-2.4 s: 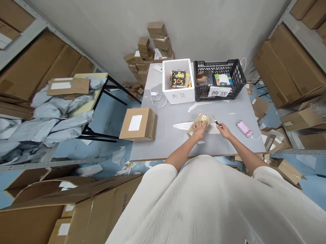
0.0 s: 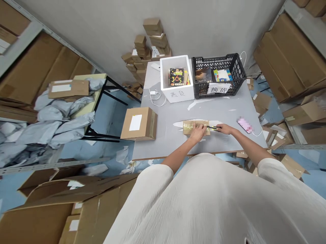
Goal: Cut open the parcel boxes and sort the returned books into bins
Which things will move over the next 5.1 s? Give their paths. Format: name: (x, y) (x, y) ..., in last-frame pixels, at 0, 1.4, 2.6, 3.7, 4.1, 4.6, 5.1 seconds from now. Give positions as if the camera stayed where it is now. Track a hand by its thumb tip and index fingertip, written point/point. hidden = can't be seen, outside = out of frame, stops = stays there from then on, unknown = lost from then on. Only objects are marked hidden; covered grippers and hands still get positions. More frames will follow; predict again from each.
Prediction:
small taped cardboard box: (196, 127) (197, 126) (197, 127) (202, 126) (202, 126) (203, 129) (201, 122)
black and yellow utility knife: (214, 127) (218, 129) (215, 125) (217, 126) (217, 126) (219, 120) (212, 119)
left hand: (204, 134)/(207, 128) (201, 126)/(204, 121) (196, 132)/(191, 122) (193, 134)/(189, 126) (193, 136)/(191, 128) (191, 130)/(188, 124) (193, 135)/(196, 125)
right hand: (215, 130)/(217, 131) (218, 132)/(216, 128) (215, 128)/(215, 127) (215, 128)/(215, 128) (215, 129)/(216, 129) (218, 122)/(218, 123) (214, 120)/(213, 121)

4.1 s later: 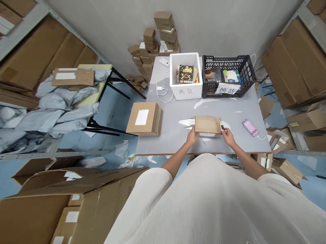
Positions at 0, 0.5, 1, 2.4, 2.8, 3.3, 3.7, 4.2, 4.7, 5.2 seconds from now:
black and yellow utility knife: (223, 127) (225, 121) (219, 119) (207, 119) (209, 119) (213, 120) (224, 121) (235, 120) (231, 123) (229, 122)
left hand: (199, 135)/(196, 126) (197, 129)/(194, 122) (198, 134)/(202, 124) (200, 134)/(202, 124) (201, 131)/(202, 123) (199, 130)/(201, 123) (199, 130)/(201, 123) (200, 130)/(201, 122) (212, 129)/(213, 122) (211, 129)/(212, 122)
right hand: (222, 129)/(222, 129) (225, 123)/(224, 123) (221, 120)/(219, 121) (208, 121)/(209, 120) (211, 121)/(211, 120) (217, 122)/(217, 121) (229, 121)/(226, 122) (238, 122)/(237, 122) (234, 125)/(231, 125) (231, 123)/(229, 124)

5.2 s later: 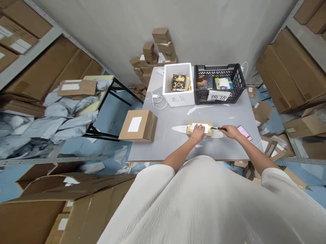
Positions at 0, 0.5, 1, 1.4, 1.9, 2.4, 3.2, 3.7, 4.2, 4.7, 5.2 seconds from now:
black and yellow utility knife: (220, 129) (216, 127) (223, 138) (219, 131) (218, 134) (218, 132) (210, 123) (206, 124) (213, 127) stops
left hand: (203, 135)/(204, 129) (203, 136)/(204, 130) (203, 136)/(204, 128) (203, 129)/(205, 123) (202, 129)/(207, 123) (202, 129)/(207, 122) (197, 136)/(200, 128) (193, 136)/(195, 131) (203, 132)/(202, 123) (203, 130)/(199, 122) (203, 131)/(199, 122)
right hand: (222, 130)/(221, 130) (220, 127)/(219, 128) (220, 139)/(223, 141) (221, 133)/(219, 132) (219, 136)/(217, 132) (217, 134)/(216, 130) (210, 126)/(209, 123) (207, 127)/(206, 125) (212, 129)/(213, 128) unknown

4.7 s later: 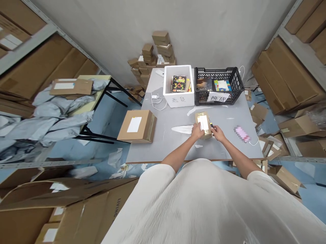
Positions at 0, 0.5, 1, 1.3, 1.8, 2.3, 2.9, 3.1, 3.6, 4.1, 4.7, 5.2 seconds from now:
small taped cardboard box: (203, 125) (197, 125) (196, 130) stops
black and yellow utility knife: (212, 128) (211, 127) (212, 128) (212, 134) (216, 131) (214, 131) (218, 136) (219, 135) (213, 136) (212, 135) (216, 131) (220, 131)
left hand: (203, 131)/(200, 123) (203, 131)/(199, 123) (194, 137)/(199, 129) (201, 140)/(203, 133) (202, 141)/(204, 135) (202, 141)/(204, 135) (203, 139)/(204, 133) (201, 133)/(204, 128) (200, 133)/(202, 127) (200, 131)/(203, 126) (199, 131)/(202, 127) (198, 135)/(199, 128)

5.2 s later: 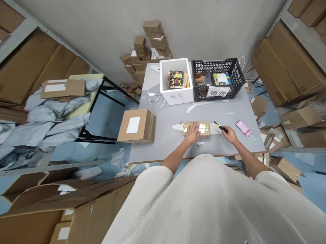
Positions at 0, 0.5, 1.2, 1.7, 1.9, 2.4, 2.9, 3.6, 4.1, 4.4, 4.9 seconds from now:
black and yellow utility knife: (222, 127) (226, 131) (225, 134) stops
pink item in translucent wrap: hidden hidden hidden hidden (191, 131) (191, 131) (191, 131) (191, 131) (191, 131) (191, 131) (183, 134)
left hand: (199, 131)/(200, 125) (192, 137)/(189, 128) (192, 136)/(189, 128) (189, 134)/(186, 124) (190, 134)/(183, 123) (190, 134)/(189, 127) (190, 139)/(192, 133) (188, 141)/(185, 128) (190, 141)/(189, 124) stops
right hand: (222, 130)/(222, 127) (225, 134)/(227, 133) (211, 130)/(210, 126) (210, 132)/(208, 125) (210, 129)/(210, 122) (206, 121)/(204, 122) (205, 125)/(204, 123) (203, 129)/(205, 122) (213, 126)/(212, 119) (215, 129)/(211, 127) (199, 129)/(196, 126)

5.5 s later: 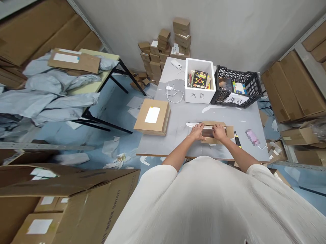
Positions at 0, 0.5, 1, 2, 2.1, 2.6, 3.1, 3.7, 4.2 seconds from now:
pink item in translucent wrap: (209, 131) (209, 131) (210, 131) (228, 122) (234, 120) (263, 117) (270, 118) (256, 122) (242, 124)
right hand: (214, 131)/(212, 129) (214, 133)/(212, 131) (214, 133)/(213, 129) (237, 119)/(236, 120) (244, 118)/(243, 120) (271, 119)/(270, 119) (272, 118)/(271, 119) (246, 124)/(247, 125) (235, 126)/(235, 126)

